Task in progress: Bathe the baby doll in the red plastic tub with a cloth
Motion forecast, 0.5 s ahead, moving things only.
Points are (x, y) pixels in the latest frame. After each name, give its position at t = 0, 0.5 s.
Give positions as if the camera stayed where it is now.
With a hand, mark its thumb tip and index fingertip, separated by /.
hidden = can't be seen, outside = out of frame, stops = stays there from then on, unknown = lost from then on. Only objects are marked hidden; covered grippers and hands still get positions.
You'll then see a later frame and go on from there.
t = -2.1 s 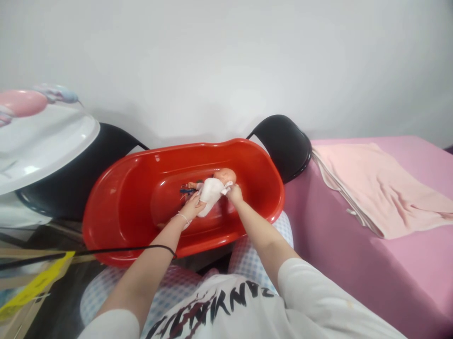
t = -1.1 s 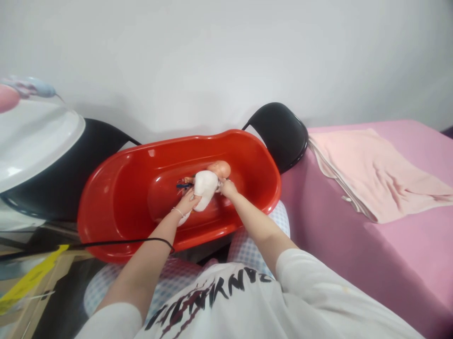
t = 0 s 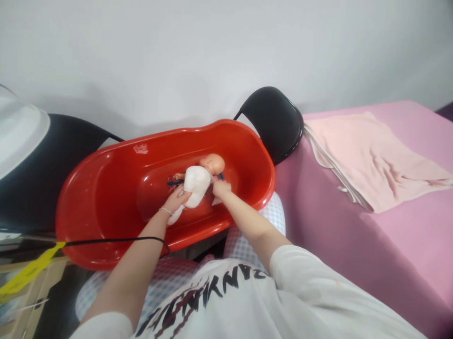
left hand: (191, 190)/(190, 183) (186, 195)/(183, 192)

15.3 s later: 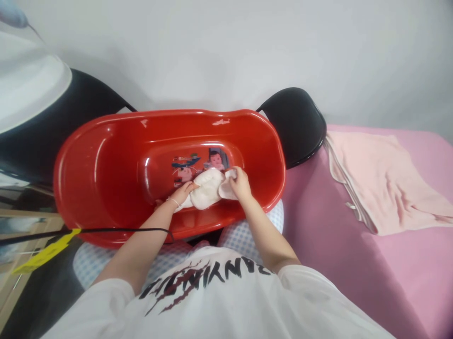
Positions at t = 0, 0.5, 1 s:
small white washcloth: (227, 185) (228, 192) (230, 197)
right hand: (231, 178)/(229, 169) (227, 189)/(227, 184) (226, 194)/(228, 193)

